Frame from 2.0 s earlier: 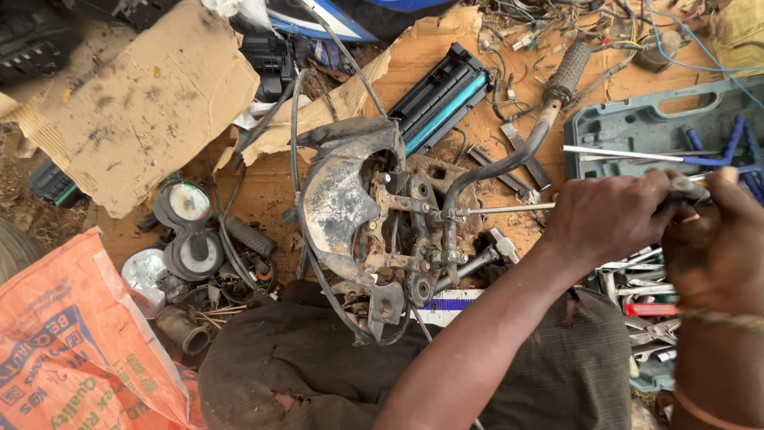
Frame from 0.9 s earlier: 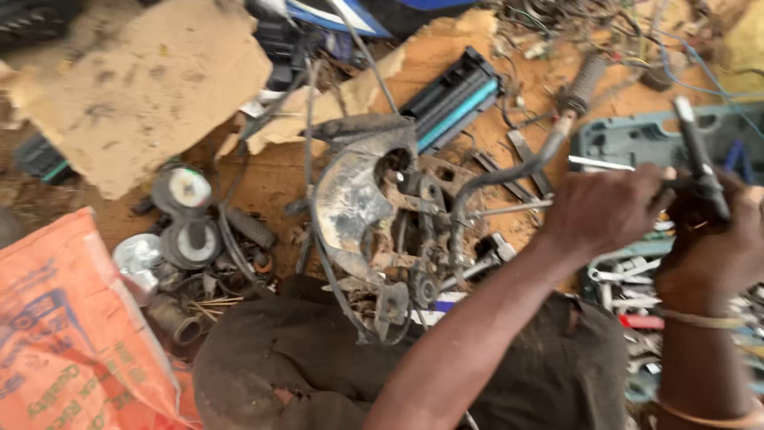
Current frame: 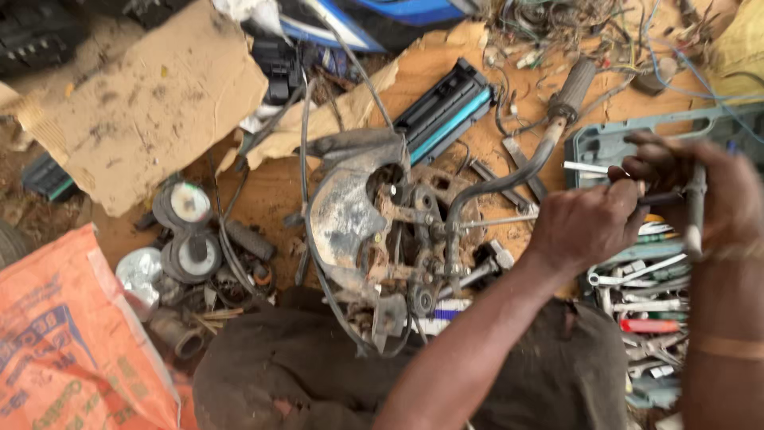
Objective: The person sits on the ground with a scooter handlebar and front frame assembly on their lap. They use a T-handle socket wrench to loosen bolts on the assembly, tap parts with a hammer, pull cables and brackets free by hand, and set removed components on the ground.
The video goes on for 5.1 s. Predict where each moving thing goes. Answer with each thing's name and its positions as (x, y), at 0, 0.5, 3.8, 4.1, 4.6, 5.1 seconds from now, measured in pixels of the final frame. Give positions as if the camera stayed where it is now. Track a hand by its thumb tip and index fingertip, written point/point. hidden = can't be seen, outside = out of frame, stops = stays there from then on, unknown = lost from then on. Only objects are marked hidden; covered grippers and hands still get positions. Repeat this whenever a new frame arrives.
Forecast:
T-handle socket wrench: (579, 210) (576, 222) (590, 356) (587, 347) (622, 265) (574, 211)
orange printed sack: (72, 346) (72, 346) (43, 366) (43, 396) (59, 367) (59, 367)
left hand: (646, 209)/(629, 201) (637, 213)/(618, 215) (159, 428)/(158, 422) outside (367, 353)/(376, 332) (463, 238)/(480, 216)
right hand: (688, 134)/(638, 129) (685, 170)/(688, 156) (603, 293)/(596, 287) (615, 302)/(609, 291) outside/(711, 254) (695, 209)/(621, 211)

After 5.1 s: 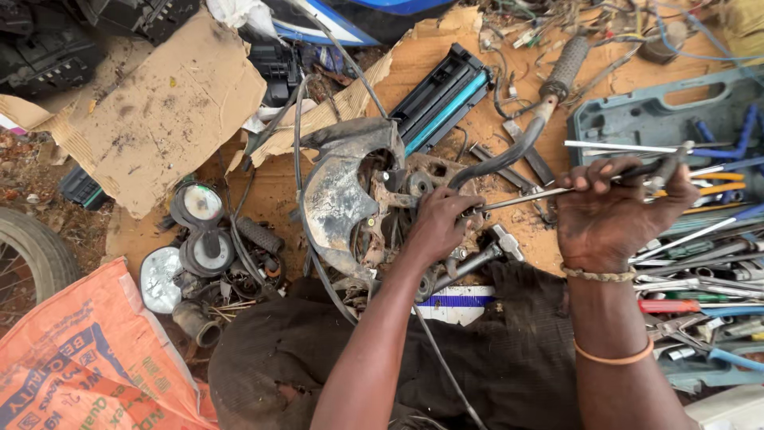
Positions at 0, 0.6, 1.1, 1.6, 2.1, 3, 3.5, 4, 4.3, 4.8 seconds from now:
T-handle socket wrench: (571, 189) (583, 185) (583, 196) (586, 199) (572, 186) (579, 192) (584, 192) (576, 191) (581, 185) (593, 196)
left hand: (466, 224)/(482, 202) (471, 222)/(475, 208) (476, 227)/(483, 214) (484, 229)/(483, 217) (476, 230)/(477, 217) (480, 230)/(477, 215) (482, 223)/(475, 204) (477, 234)/(476, 217) (477, 224)/(478, 209) (487, 224)/(482, 211)
right hand: (698, 178)/(618, 185) (660, 146)/(648, 134) (640, 163)/(644, 172) (635, 176)/(677, 189) (607, 166)/(652, 158) (666, 153)/(668, 119) (642, 159)/(671, 180) (715, 175)/(680, 175) (691, 159)/(690, 141) (639, 181)/(684, 170)

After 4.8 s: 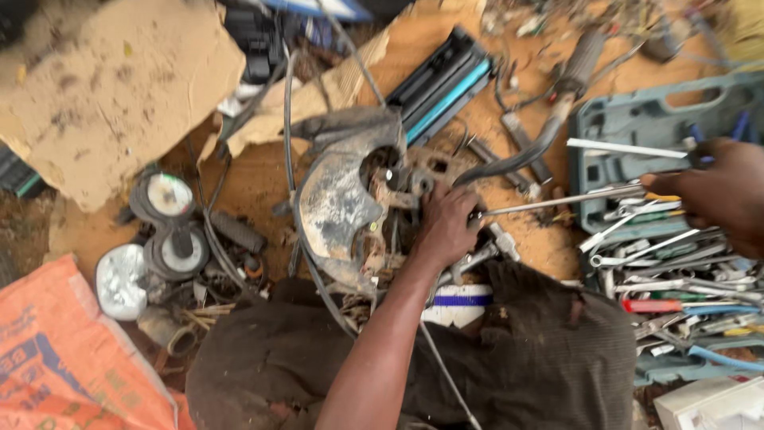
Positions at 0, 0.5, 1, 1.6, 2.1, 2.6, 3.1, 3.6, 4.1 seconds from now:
T-handle socket wrench: (591, 197) (586, 190) (583, 184) (594, 191) (610, 223) (592, 232) (600, 232) (564, 222) (534, 218)
scooter handlebar and front frame assembly: (394, 208) (386, 205) (382, 210) (389, 200) (397, 212) (401, 204) (418, 195) (412, 197) (412, 202)
left hand: (483, 222)/(478, 208) (483, 222)/(474, 192) (484, 221)/(471, 190) (477, 224)/(477, 201) (349, 328)/(332, 297) (360, 291)/(359, 258) (410, 239)/(407, 247) (446, 327)/(418, 262) (444, 332)/(403, 290)
right hand: (640, 185)/(682, 176) (635, 152)/(674, 164) (710, 151)/(669, 170) (710, 170)/(712, 147) (608, 239)/(630, 191) (570, 254)/(569, 221) (592, 249)/(616, 219) (571, 237)/(564, 213) (519, 247)/(511, 220)

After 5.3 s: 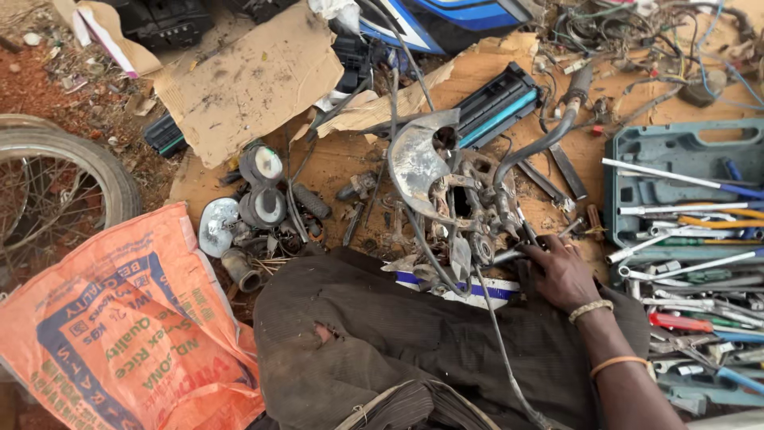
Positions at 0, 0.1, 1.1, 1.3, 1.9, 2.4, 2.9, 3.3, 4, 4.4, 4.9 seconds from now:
T-handle socket wrench: (547, 242) (547, 242) (543, 238) (552, 239) (620, 174) (607, 146) (593, 165) (594, 162) (599, 171) (604, 172) (610, 172)
scooter handlebar and front frame assembly: (454, 191) (454, 191) (449, 195) (448, 194) (435, 201) (425, 206) (428, 207) (427, 211) (433, 206) (437, 210) (430, 208)
left hand: (364, 227)/(294, 138) (367, 230)/(306, 146) (393, 232)/(421, 204) (384, 220)/(421, 207) (526, 206)/(532, 194) (511, 209)/(506, 207) (510, 215)/(504, 208) (511, 216)/(509, 211) (519, 214)/(516, 206) (516, 221)/(514, 216) (517, 222)/(514, 214)
right hand: (531, 267)/(524, 247) (528, 268)/(524, 248) (525, 262)/(526, 255) (489, 268)/(502, 242) (722, 128)/(708, 141) (654, 83)/(641, 98) (621, 132)/(665, 140) (677, 93)/(651, 118) (666, 124)/(669, 117) (631, 139)/(671, 111) (713, 123)/(679, 141)

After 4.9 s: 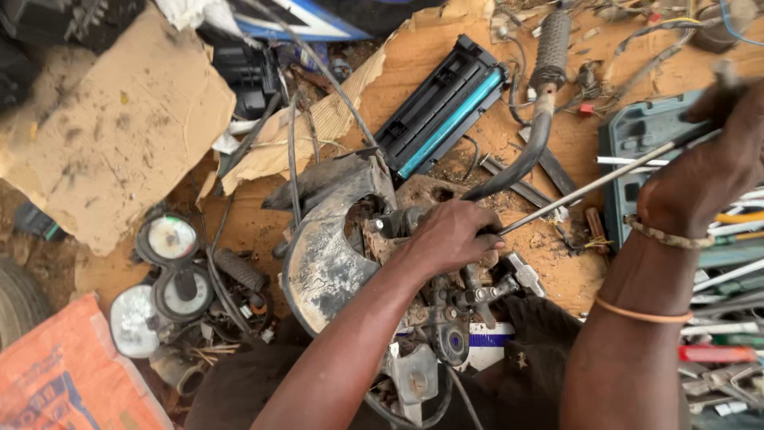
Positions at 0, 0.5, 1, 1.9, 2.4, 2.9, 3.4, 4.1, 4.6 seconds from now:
T-handle socket wrench: (609, 178) (609, 160) (589, 172) (606, 183) (599, 167) (608, 181) (607, 145) (577, 186) (567, 206)
left hand: (498, 251)/(493, 237) (499, 244)/(498, 224) (499, 247)/(501, 235) (485, 236)/(493, 236) (501, 245)/(494, 236) (486, 252)/(493, 246) (575, 115)/(560, 94) outside/(659, 136) (715, 180)/(648, 189)
right hand: (754, 103)/(702, 130) (706, 81)/(688, 95) (616, 130)/(680, 96) (691, 141)/(703, 145) (681, 74)/(708, 109) (752, 119)/(688, 137) (673, 86)/(636, 106) (672, 106)/(647, 115) (655, 111)/(628, 111)

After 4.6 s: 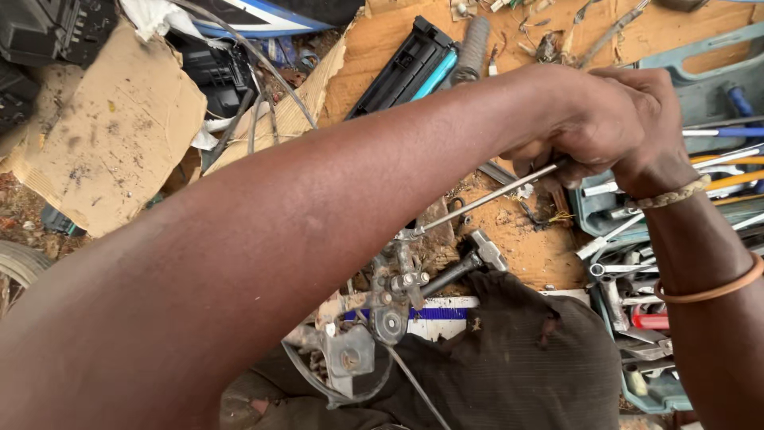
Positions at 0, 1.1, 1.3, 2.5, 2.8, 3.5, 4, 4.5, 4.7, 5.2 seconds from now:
T-handle socket wrench: (519, 183) (506, 152) (527, 166) (524, 187) (524, 180) (526, 190) (520, 188) (514, 186) (511, 187) (491, 175)
left hand: (647, 152)/(593, 163) (552, 31)/(568, 45) (607, 46)/(591, 73) (652, 82)/(592, 102) (640, 85)/(595, 97) (637, 81)/(590, 98) (568, 111)/(542, 120) (631, 169)/(583, 180) (585, 168)/(577, 162) (607, 121)/(542, 59)
right hand: (601, 83)/(577, 84) (538, 21)/outside (602, 31)/outside (565, 154)/(593, 184) (559, 141)/(589, 170) (576, 154)/(630, 175) (566, 118)/(585, 111) (630, 86)/(643, 73) (617, 60)/(643, 34) (595, 15)/outside

